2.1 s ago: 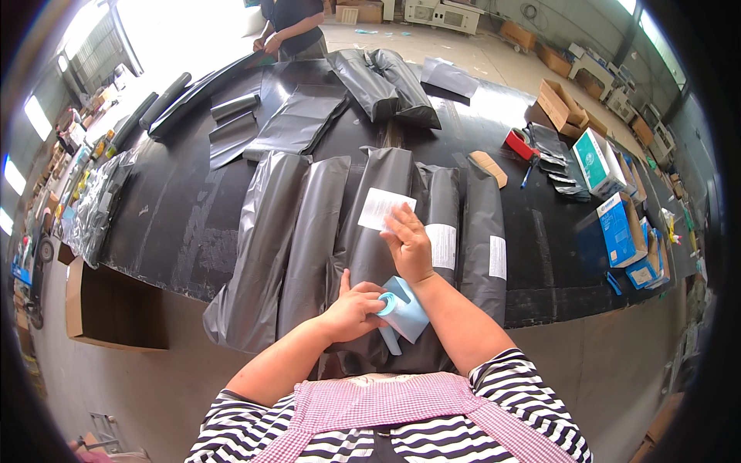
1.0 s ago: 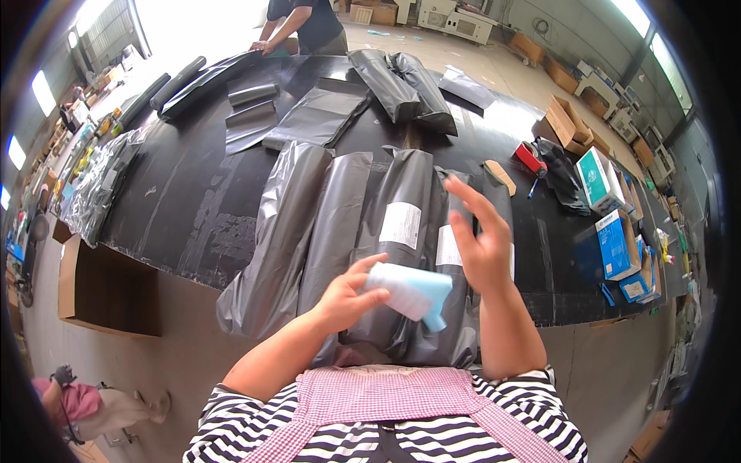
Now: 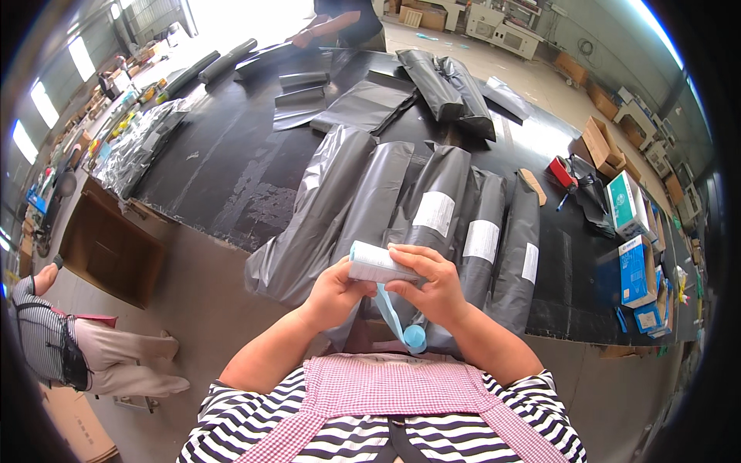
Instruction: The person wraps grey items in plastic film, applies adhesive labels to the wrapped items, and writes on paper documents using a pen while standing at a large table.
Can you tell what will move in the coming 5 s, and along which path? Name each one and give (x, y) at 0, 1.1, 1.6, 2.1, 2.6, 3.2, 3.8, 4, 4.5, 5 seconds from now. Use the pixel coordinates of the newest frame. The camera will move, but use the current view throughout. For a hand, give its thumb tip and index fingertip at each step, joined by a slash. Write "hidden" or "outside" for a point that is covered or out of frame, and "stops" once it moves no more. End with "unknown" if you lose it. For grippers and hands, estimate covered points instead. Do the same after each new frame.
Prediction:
label roll with blue backing: (383, 264) (391, 303) (390, 307) (345, 252) (304, 232) (301, 246) (309, 264) (312, 263) (314, 269) (289, 258)
white adhesive label: hidden hidden hidden hidden hidden (349, 182) (326, 188) (329, 193) (336, 198) (320, 193)
left hand: (371, 286)/(378, 275) (375, 319)/(377, 310) (371, 324)/(382, 312) (335, 255)/(347, 248) (303, 251)/(309, 246) (292, 256)/(298, 249) (295, 274)/(305, 270) (297, 275)/(306, 270) (304, 278)/(323, 269) (287, 262)/(293, 255)
right hand: (392, 278)/(392, 258) (376, 235)/(374, 219) (367, 226)/(370, 207) (384, 190)/(371, 167) (308, 251)/(312, 221) (356, 153)/(359, 170) (327, 211)/(324, 193) (329, 214)/(326, 198) (311, 206)/(323, 188) (283, 251)/(287, 224)

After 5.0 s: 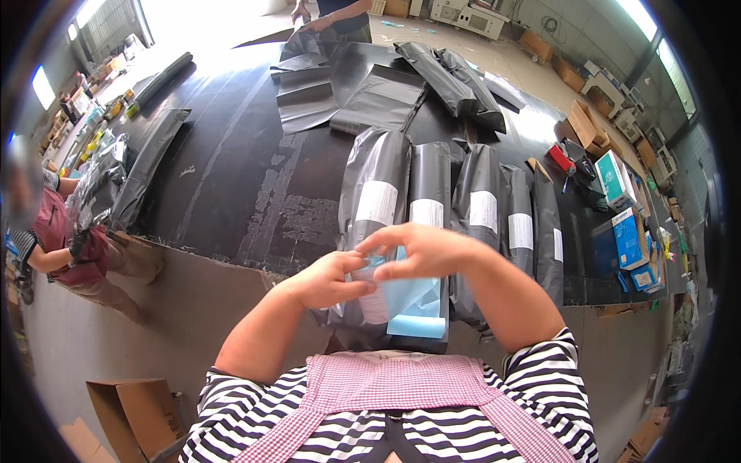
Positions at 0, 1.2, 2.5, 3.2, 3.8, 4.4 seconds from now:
label roll with blue backing: (373, 284) (541, 258) (588, 249) (588, 249) hidden hidden
blue backing paper strip: (417, 303) (520, 374) hidden hidden hidden hidden
left hand: (371, 288)/(368, 278) (528, 276)/(530, 262) (538, 320)/(546, 307) (417, 344)/(419, 336) (206, 377)/(204, 369) (136, 350)/(136, 347)
right hand: (379, 280)/(364, 247) (501, 397)/(509, 398) (485, 310)/(486, 301) (446, 317)/(443, 310) (304, 340)/(302, 338) (104, 227)/(100, 225)

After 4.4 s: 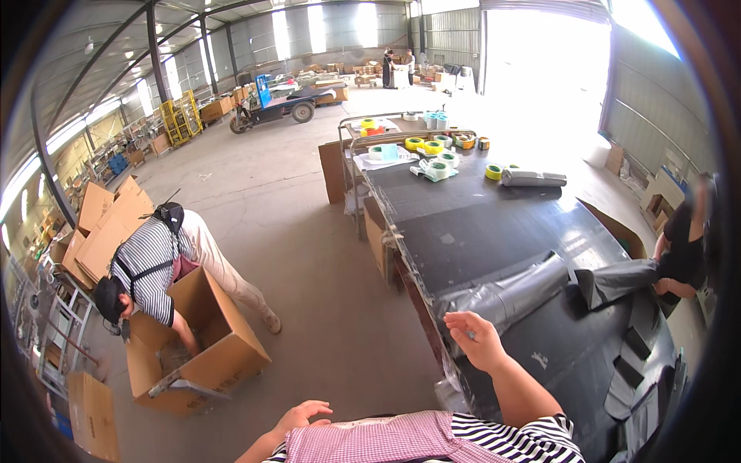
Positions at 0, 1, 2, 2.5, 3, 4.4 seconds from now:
barcode label strip: hidden (409, 150) (415, 154) (381, 159) (362, 153) (390, 162)
left hand: (329, 423)/(329, 414) (356, 185)/(359, 183) (377, 169)/(381, 165) (376, 161)/(377, 157) (357, 149)/(353, 146) (369, 159)/(370, 159)
right hand: (453, 331)/(448, 318) (417, 160)/(414, 160) (419, 152)/(422, 154) (390, 159)/(390, 163) (375, 169)/(372, 162) (414, 173)/(412, 177)

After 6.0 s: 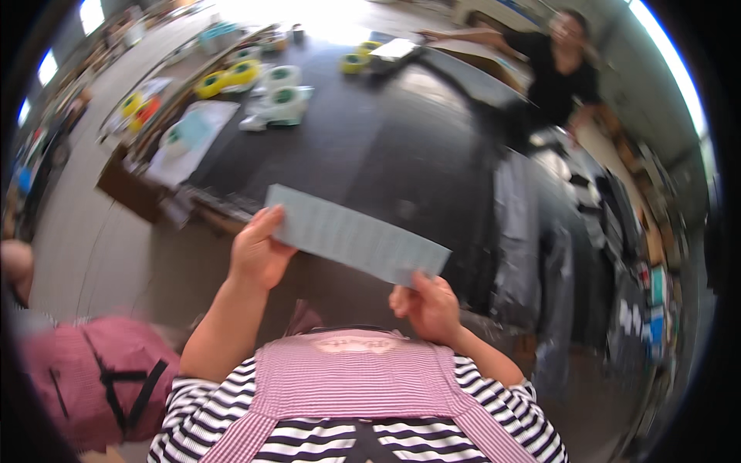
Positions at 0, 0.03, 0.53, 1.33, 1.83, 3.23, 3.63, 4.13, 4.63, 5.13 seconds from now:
barcode label strip: (357, 237) (365, 241) (523, 319) (543, 260) (604, 342) (645, 350) (647, 361) (655, 337) (642, 322) (636, 326)
left hand: (272, 209)/(279, 206) (275, 212)/(283, 208) (483, 310)/(486, 305) (535, 277)/(538, 268) (582, 323)/(589, 323) (639, 359)/(638, 356) (644, 364)/(643, 365) (650, 343)/(649, 342) (640, 326)/(640, 326) (633, 336)/(632, 337)
right hand: (417, 267)/(399, 294) (423, 271)/(405, 295) (542, 346)/(536, 342) (540, 278)/(538, 268) (619, 350)/(620, 351) (634, 367)/(637, 363) (640, 373)/(643, 369) (646, 360)/(647, 354) (640, 327)/(648, 326) (645, 322)/(648, 324)

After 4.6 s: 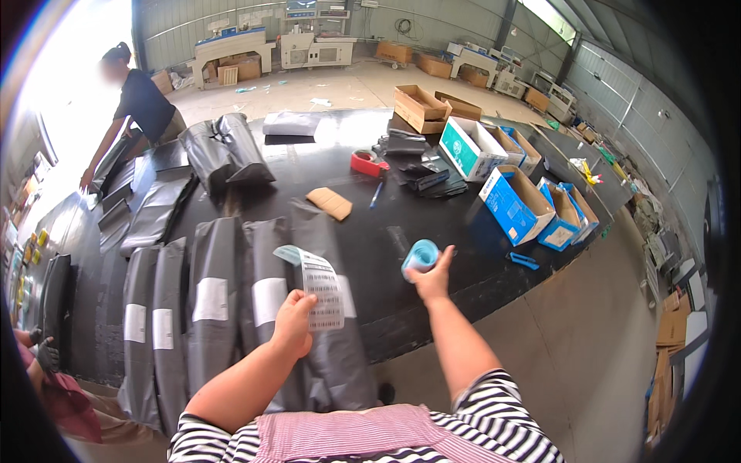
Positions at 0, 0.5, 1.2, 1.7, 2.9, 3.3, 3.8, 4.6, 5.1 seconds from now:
label roll with blue backing: (420, 259) (484, 229) (490, 222) stops
barcode label strip: (318, 285) (343, 292) (332, 298) (302, 245) (296, 241) (297, 228) stops
blue pen: (376, 193) (376, 193) (374, 198) (331, 170) (310, 133) (308, 189) (298, 158) (381, 206) (368, 197)
printed paper sheets: (291, 124) (291, 124) (291, 124) (291, 124) (282, 138) (299, 163) (300, 187) (354, 201) (356, 210)
black scissors: hidden hidden hidden hidden hidden (315, 161) (320, 179) (360, 219) (357, 222)
left hand: (316, 298)/(313, 300) (341, 320)/(339, 324) (334, 330)/(333, 331) (299, 253)/(296, 252) (303, 253)/(294, 251) (303, 243)/(297, 242) (300, 244)/(296, 243) (295, 245)/(292, 242) (294, 243)/(294, 240)
right hand: (412, 268)/(448, 245) (474, 229)/(490, 225) (380, 205)/(373, 201) (334, 175)/(332, 176) (306, 147)/(306, 144) (308, 193)/(304, 188) (302, 174)/(293, 154) (381, 212)/(393, 202) (373, 202)/(363, 194)

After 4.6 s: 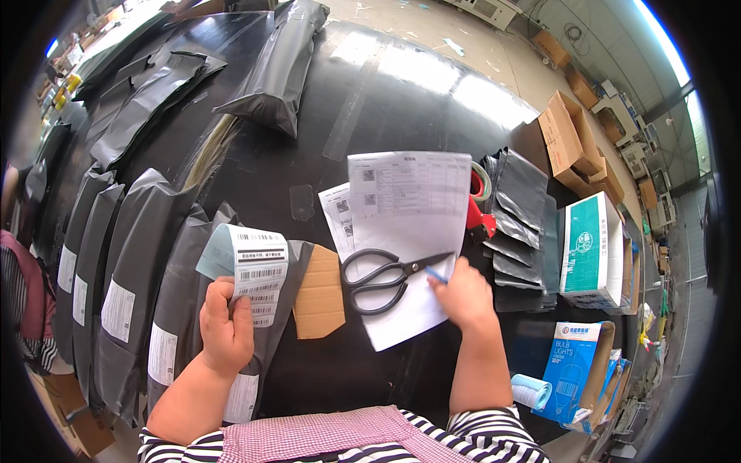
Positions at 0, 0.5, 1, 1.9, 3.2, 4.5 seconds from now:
barcode label strip: (257, 266) (266, 266) (324, 274) (318, 184) (343, 198) (349, 198)
blue pen: (437, 275) (427, 249) (429, 224) (469, 212) (432, 232) (467, 220)
printed paper sheets: (403, 243) (395, 266) (400, 259) stops
left hand: (243, 298)/(240, 293) (245, 291)/(245, 289) (310, 265)/(319, 255) (319, 194)/(320, 192) (331, 212)/(332, 214) (340, 214)/(341, 214)
right hand: (430, 281)/(457, 274) (429, 258)/(425, 235) (428, 246)/(427, 211) (449, 209)/(443, 201) (422, 236)/(417, 223) (448, 217)/(452, 219)

